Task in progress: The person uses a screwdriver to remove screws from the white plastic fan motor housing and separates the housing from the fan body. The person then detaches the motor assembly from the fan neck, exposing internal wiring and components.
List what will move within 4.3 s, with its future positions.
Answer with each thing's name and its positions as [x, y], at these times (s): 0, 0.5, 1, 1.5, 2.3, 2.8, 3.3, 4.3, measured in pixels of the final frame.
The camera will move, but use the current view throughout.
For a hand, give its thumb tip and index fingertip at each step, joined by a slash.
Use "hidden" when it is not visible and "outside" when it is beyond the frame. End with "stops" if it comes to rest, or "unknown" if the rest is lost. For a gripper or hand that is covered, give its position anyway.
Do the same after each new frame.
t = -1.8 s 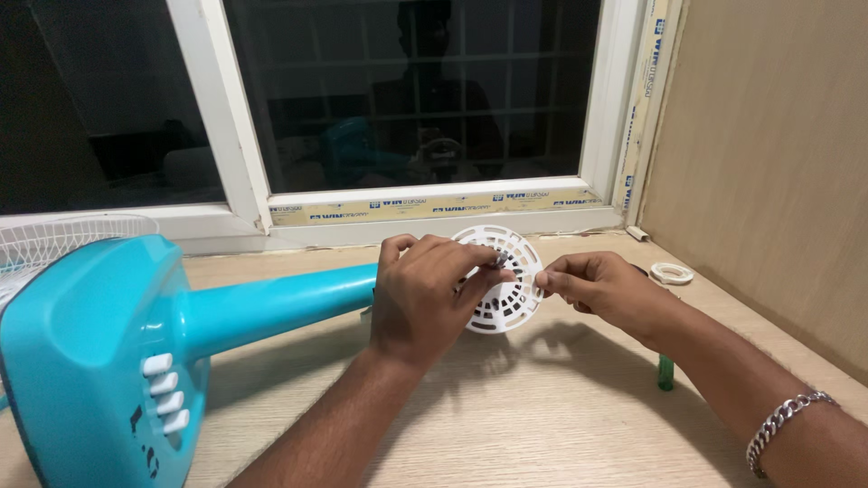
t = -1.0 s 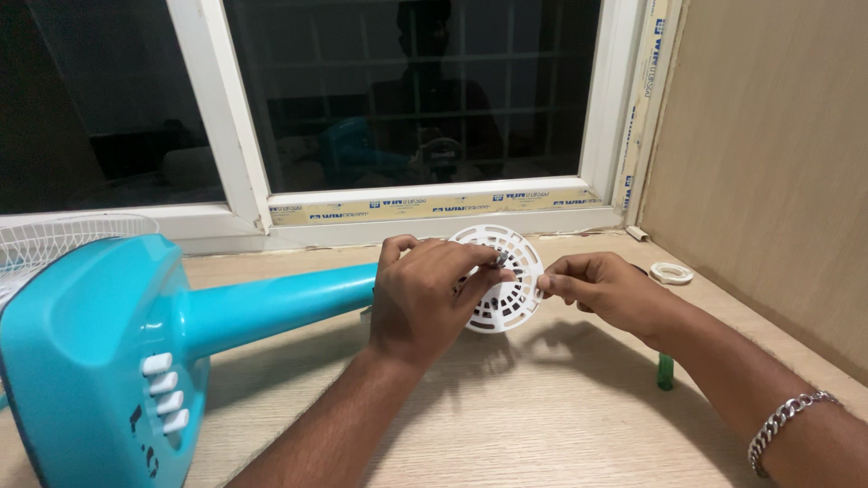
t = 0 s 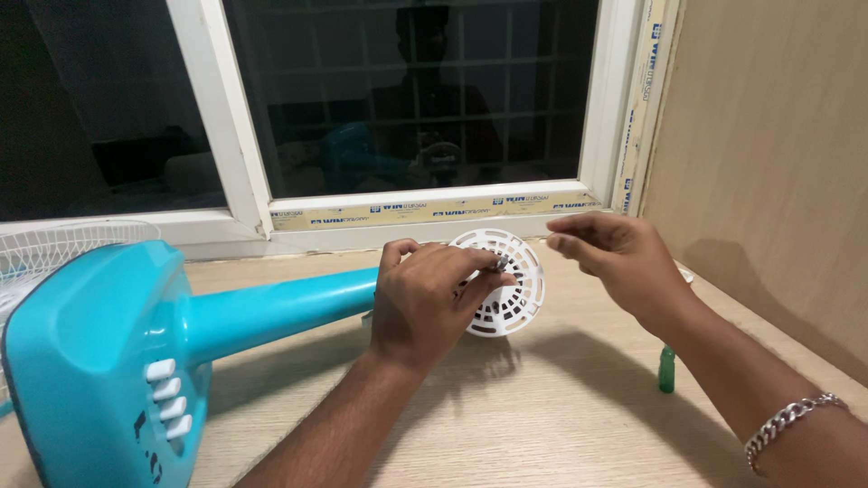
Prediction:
right hand: [557, 241]/[550, 232] [507, 262]/[494, 240] [505, 264]/[494, 246] [497, 260]/[491, 247] [495, 263]/[496, 247] [502, 261]/[486, 247] [498, 259]/[492, 242] [504, 256]/[482, 242]

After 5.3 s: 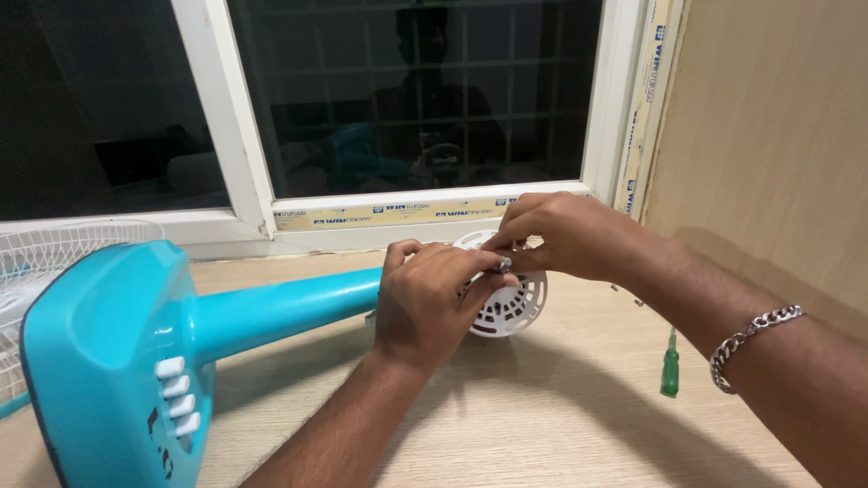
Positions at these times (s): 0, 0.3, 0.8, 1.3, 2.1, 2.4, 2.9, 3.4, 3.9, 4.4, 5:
right hand: [506, 267]/[495, 248] [504, 262]/[493, 246] [505, 266]/[489, 248] [502, 257]/[491, 242] [507, 266]/[482, 240] [505, 266]/[491, 247] [500, 266]/[489, 248] [502, 265]/[485, 241] [498, 256]/[502, 241] [508, 262]/[509, 237] [535, 241]/[528, 234]

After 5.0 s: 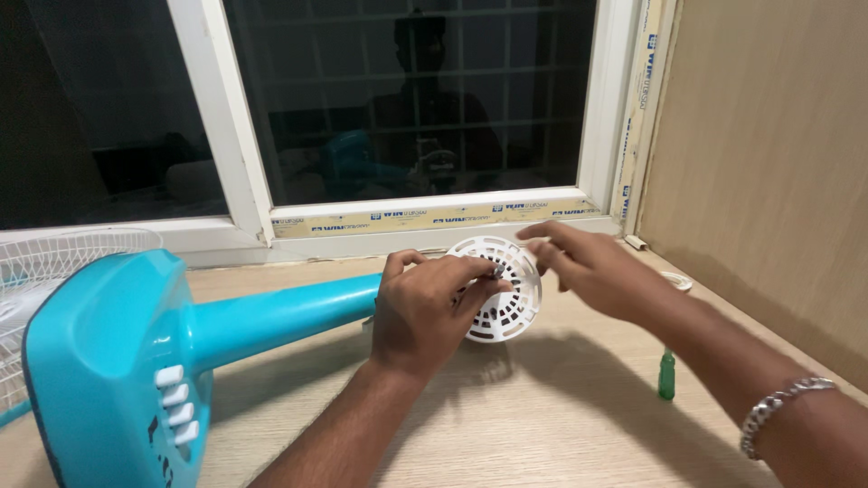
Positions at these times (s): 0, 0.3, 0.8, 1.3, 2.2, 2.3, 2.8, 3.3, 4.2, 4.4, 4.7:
green screwdriver: [667, 367] [667, 367] [629, 339] [533, 182] [514, 228] [515, 228] [506, 233] [490, 242] stops
right hand: [531, 248]/[524, 241] [650, 349]/[614, 343] [634, 348]/[614, 337] [547, 167]/[543, 163] [522, 227]/[523, 205] [522, 227]/[520, 203] [506, 236]/[516, 186] [495, 229]/[477, 205] [489, 234]/[470, 206] [485, 221]/[465, 200] [502, 223]/[477, 202]

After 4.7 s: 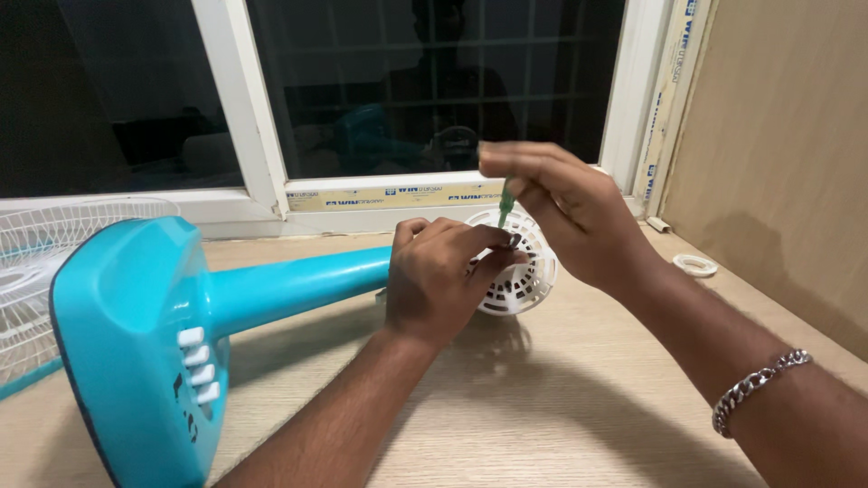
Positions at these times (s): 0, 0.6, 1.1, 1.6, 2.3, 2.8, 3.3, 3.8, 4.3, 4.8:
green screwdriver: [507, 198] [506, 214] [515, 202] [516, 198] [501, 209] [511, 199] [506, 203] [500, 199] [540, 185] [698, 220]
right hand: [521, 192]/[495, 168] [502, 198]/[482, 171] [539, 197]/[511, 165] [537, 197]/[506, 160] [516, 203]/[488, 179] [514, 197]/[500, 160] [511, 212]/[499, 176] [501, 204]/[494, 170] [539, 191]/[538, 159] [655, 225]/[666, 232]

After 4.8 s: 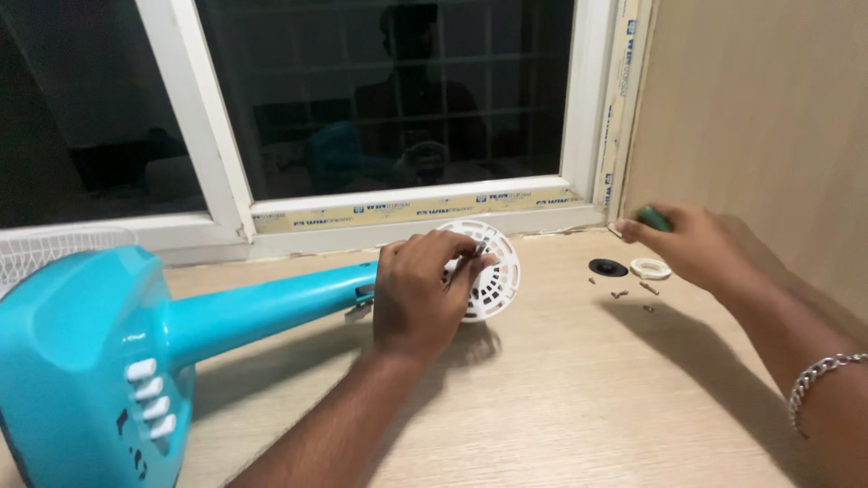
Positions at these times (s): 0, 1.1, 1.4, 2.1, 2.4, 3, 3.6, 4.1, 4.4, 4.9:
green screwdriver: [655, 221] [646, 274] [615, 258] [556, 260] [549, 263] [544, 257] [538, 259] [586, 245] [681, 95] hidden
small metal screw: [647, 309] [592, 281] [577, 274] [505, 270] [497, 272] [495, 273] hidden hidden hidden hidden
left hand: [490, 259]/[474, 252] [487, 264]/[472, 258] [489, 270]/[471, 262] [486, 272]/[471, 262] [489, 275]/[478, 264] [493, 278]/[480, 267] [487, 278]/[477, 268] stops
right hand: [617, 228]/[627, 234] [628, 278]/[632, 286] [580, 269]/[585, 283] [521, 264]/[508, 268] [506, 273]/[498, 283] [507, 272]/[503, 276] [503, 272]/[506, 270] [569, 224]/[545, 231] [693, 71]/[661, 119] outside

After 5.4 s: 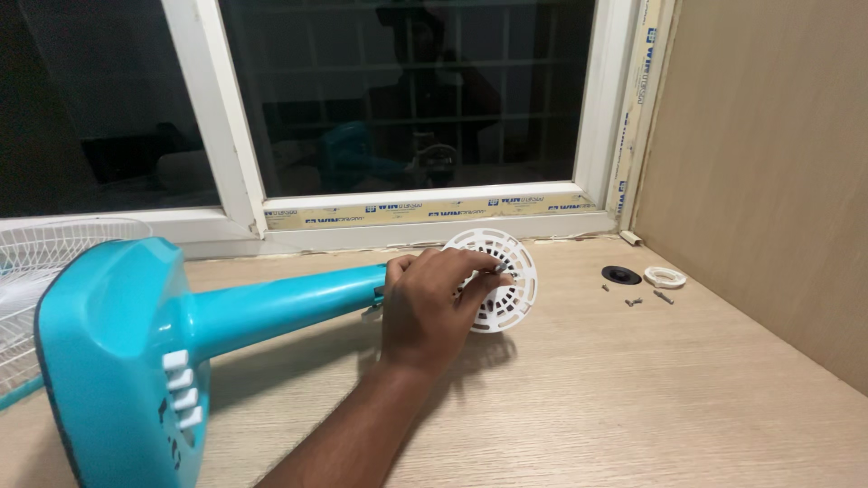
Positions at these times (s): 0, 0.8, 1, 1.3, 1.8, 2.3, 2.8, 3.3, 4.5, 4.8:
green screwdriver: hidden hidden [626, 105] [565, 236] [559, 246] [546, 248] [540, 242] [533, 247] [537, 240] [538, 240]
right hand: outside [698, 3]/[668, 31] [669, 75]/[646, 92] [580, 215]/[578, 215] [558, 240]/[569, 228] [555, 249]/[547, 195] [549, 246]/[537, 204] [540, 250]/[521, 217] [539, 244]/[534, 207] [525, 250]/[531, 216]

